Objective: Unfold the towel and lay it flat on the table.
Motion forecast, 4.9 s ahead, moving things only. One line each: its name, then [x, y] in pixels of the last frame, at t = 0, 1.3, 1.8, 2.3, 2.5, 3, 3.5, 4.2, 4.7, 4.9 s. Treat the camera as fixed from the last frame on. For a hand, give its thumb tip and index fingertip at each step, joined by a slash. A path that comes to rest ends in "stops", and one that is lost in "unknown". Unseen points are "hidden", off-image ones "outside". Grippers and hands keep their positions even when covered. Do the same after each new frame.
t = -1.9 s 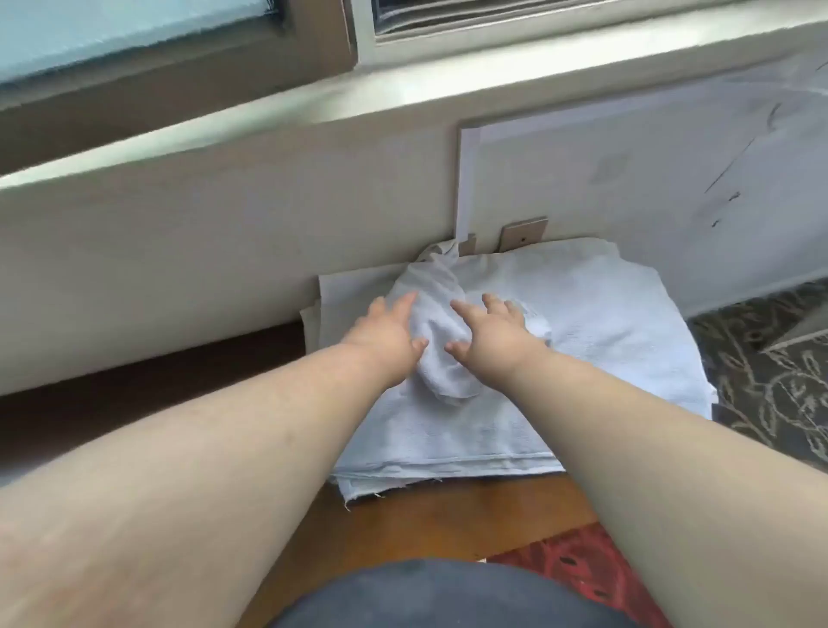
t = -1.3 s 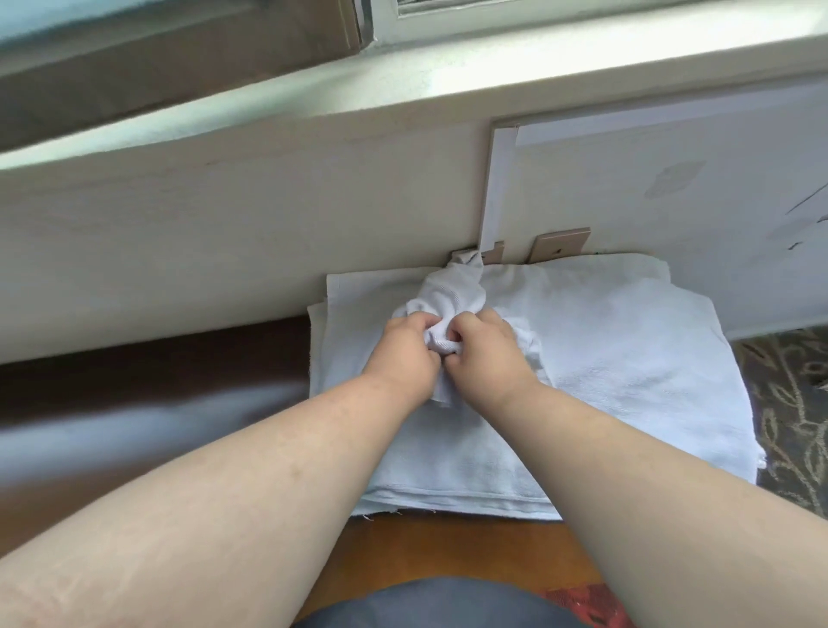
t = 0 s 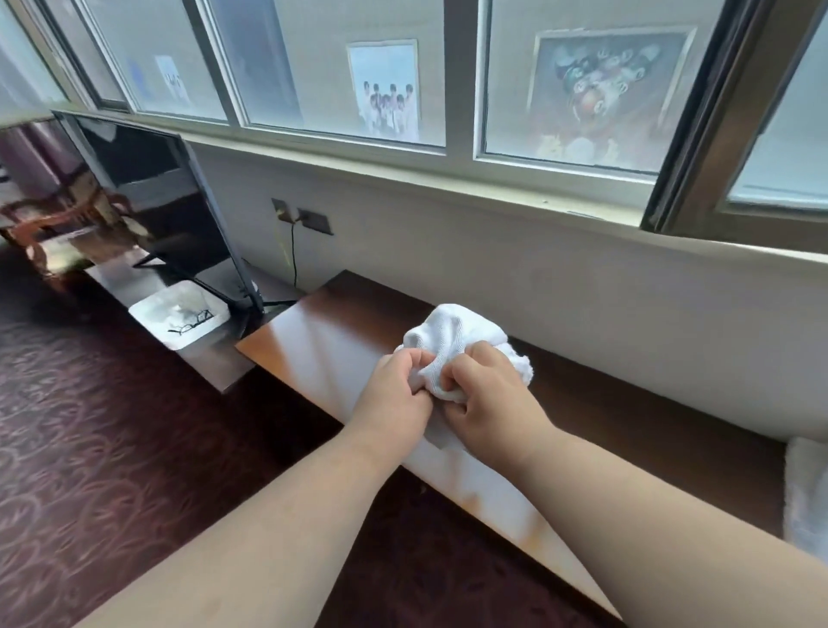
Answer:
small white towel: [455, 343] [398, 371] [401, 385] [427, 354] [425, 354] [421, 344] [424, 344] [440, 358] [445, 375] [439, 368]
left hand: [428, 391]/[439, 365] [386, 356]/[390, 362] [427, 361]/[437, 350] [448, 328]/[442, 331] [448, 329]/[437, 326] [451, 319]/[453, 314] [449, 317]/[435, 325] [463, 337]/[471, 348] [439, 353]/[444, 348] [428, 329]/[435, 330]
right hand: [448, 395]/[453, 394] [408, 375]/[405, 365] [425, 387]/[423, 391] [462, 353]/[471, 354] [464, 344]/[455, 347] [458, 332]/[494, 325] [500, 330]/[490, 328] [514, 332]/[503, 329] [563, 373]/[552, 374] [574, 391]/[566, 389]

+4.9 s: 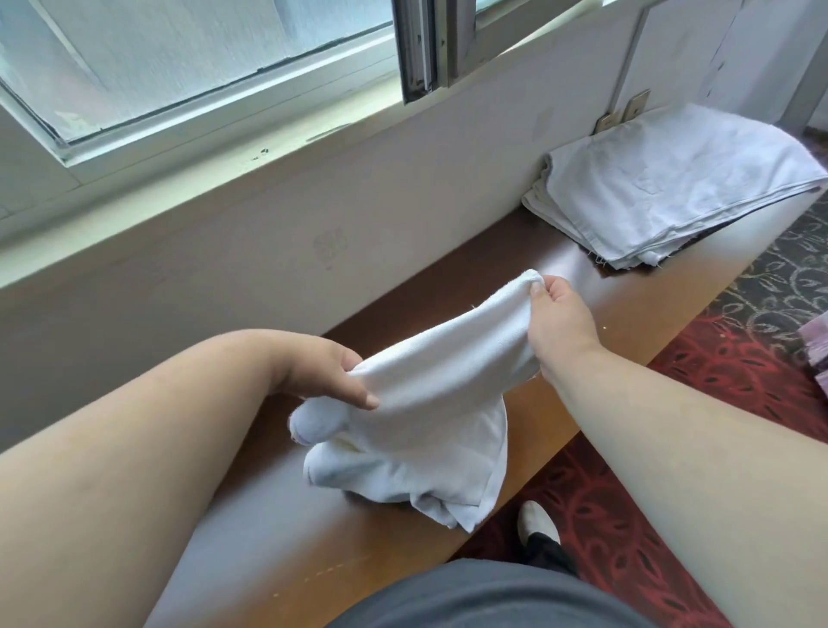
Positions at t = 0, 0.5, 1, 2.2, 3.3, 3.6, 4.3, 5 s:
small white towel: [427, 421] [436, 392] [501, 357] [468, 362] [434, 399] [421, 407] [417, 405] [446, 398]
left hand: [373, 410]/[368, 400] [370, 280]/[371, 279] [475, 243]/[490, 242] [406, 454]/[403, 433] [316, 443]/[330, 432] [297, 433]/[315, 430] [283, 480]/[286, 438] [399, 585]/[401, 545]
right hand: [538, 282]/[526, 289] [587, 296]/[578, 292] [634, 318]/[631, 305] [454, 470]/[451, 440] [391, 550]/[398, 509] [417, 567]/[396, 537] outside/[336, 580] [486, 539]/[479, 484]

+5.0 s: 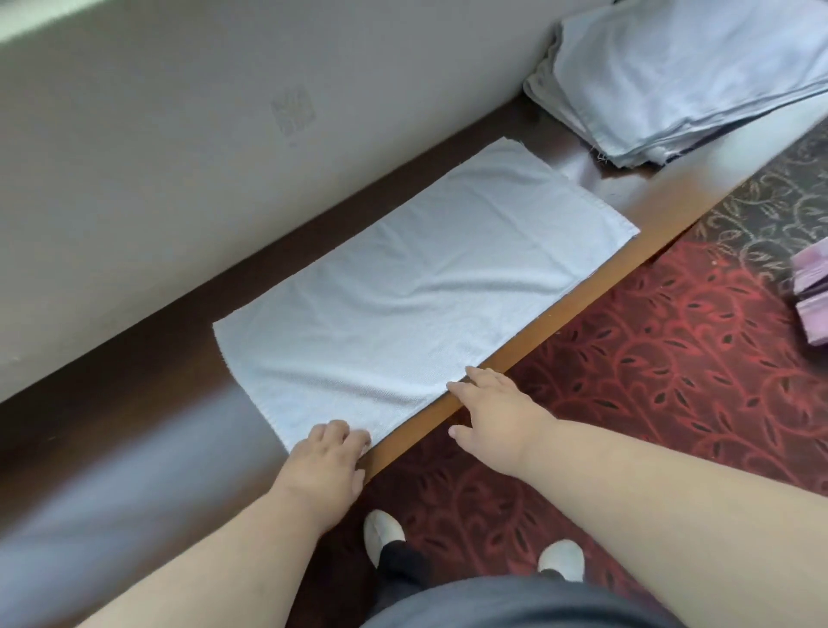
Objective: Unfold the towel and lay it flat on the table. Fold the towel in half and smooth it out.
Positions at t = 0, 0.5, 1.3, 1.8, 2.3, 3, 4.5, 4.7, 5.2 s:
small white towel: [420, 291] [463, 281] [530, 249] [513, 261] [507, 235] [439, 300] [327, 351] [338, 354] [353, 340]
left hand: [366, 464]/[370, 431] [518, 354]/[510, 327] [554, 170]/[544, 185] [506, 156]/[507, 151] [457, 123]/[463, 128] [363, 148]/[373, 141] [239, 356]/[204, 324] [305, 362]/[304, 336] [420, 361]/[394, 349]
right hand: [452, 422]/[450, 374] [620, 347]/[617, 301] [642, 221]/[650, 232] [615, 227]/[610, 235] [640, 186]/[633, 189] [533, 318]/[530, 321] [343, 396]/[347, 378] [374, 314]/[371, 302] [410, 269]/[372, 263]

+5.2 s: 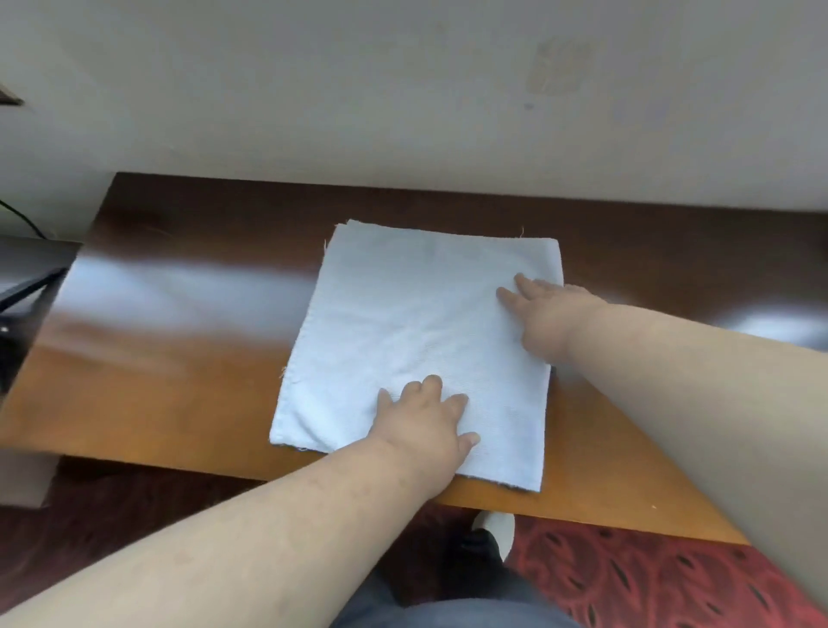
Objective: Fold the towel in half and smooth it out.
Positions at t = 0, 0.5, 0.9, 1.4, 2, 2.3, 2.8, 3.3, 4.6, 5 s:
small white towel: [427, 343] [464, 342] [453, 344] [453, 344] [451, 366] [452, 376] [452, 384] [462, 340] [366, 339] [182, 274]
left hand: [470, 429]/[457, 389] [368, 357]/[381, 329] [431, 447]/[436, 385] [365, 487]/[370, 426] [338, 478]/[336, 457] [302, 475]/[327, 462] [283, 413]/[288, 422] [352, 256]/[345, 252] [274, 293]/[259, 266] [63, 239]/[86, 214]
right hand: [539, 325]/[506, 285] [521, 456]/[522, 450] [504, 416]/[512, 359] [552, 528]/[565, 441] [572, 518]/[561, 497] [595, 546]/[578, 525] [630, 471]/[619, 470] [604, 297]/[603, 291] [477, 354]/[470, 308] [300, 273]/[301, 221]

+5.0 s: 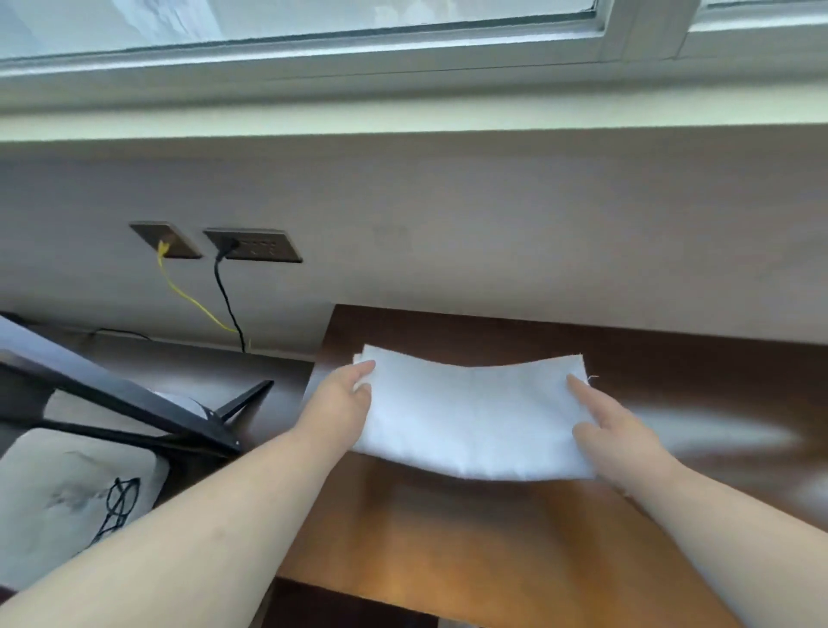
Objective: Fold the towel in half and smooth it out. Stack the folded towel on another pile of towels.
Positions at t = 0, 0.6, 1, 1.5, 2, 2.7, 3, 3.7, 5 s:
small white towel: [472, 418] [423, 364] [418, 359] [460, 366] stops
left hand: [362, 381]/[372, 357] [338, 359]/[334, 335] [336, 356]/[329, 331] [530, 332]/[551, 311] unknown
right hand: [590, 424]/[571, 372] [507, 384]/[511, 345] [502, 380]/[508, 350] [707, 366]/[718, 330] unknown

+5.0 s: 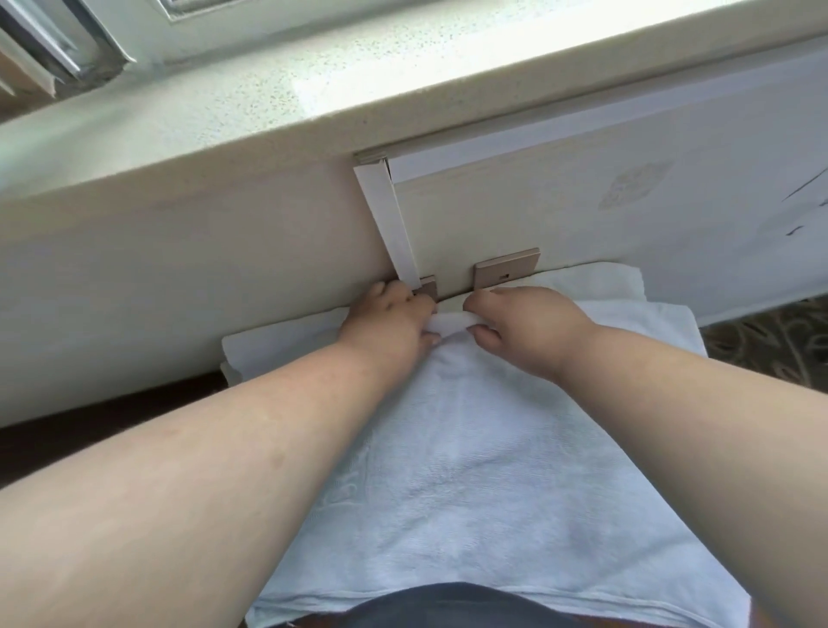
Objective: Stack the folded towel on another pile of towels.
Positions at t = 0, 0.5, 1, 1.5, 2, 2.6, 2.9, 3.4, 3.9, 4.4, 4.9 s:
large white embossed towel: [485, 453] [472, 458] [466, 467] outside outside outside outside outside outside outside [22, 613]
left hand: [439, 329]/[429, 305] [328, 347]/[318, 352] [275, 386]/[286, 385] outside unknown
right hand: [473, 323]/[479, 312] [563, 335]/[577, 340] [597, 372]/[578, 338] outside unknown

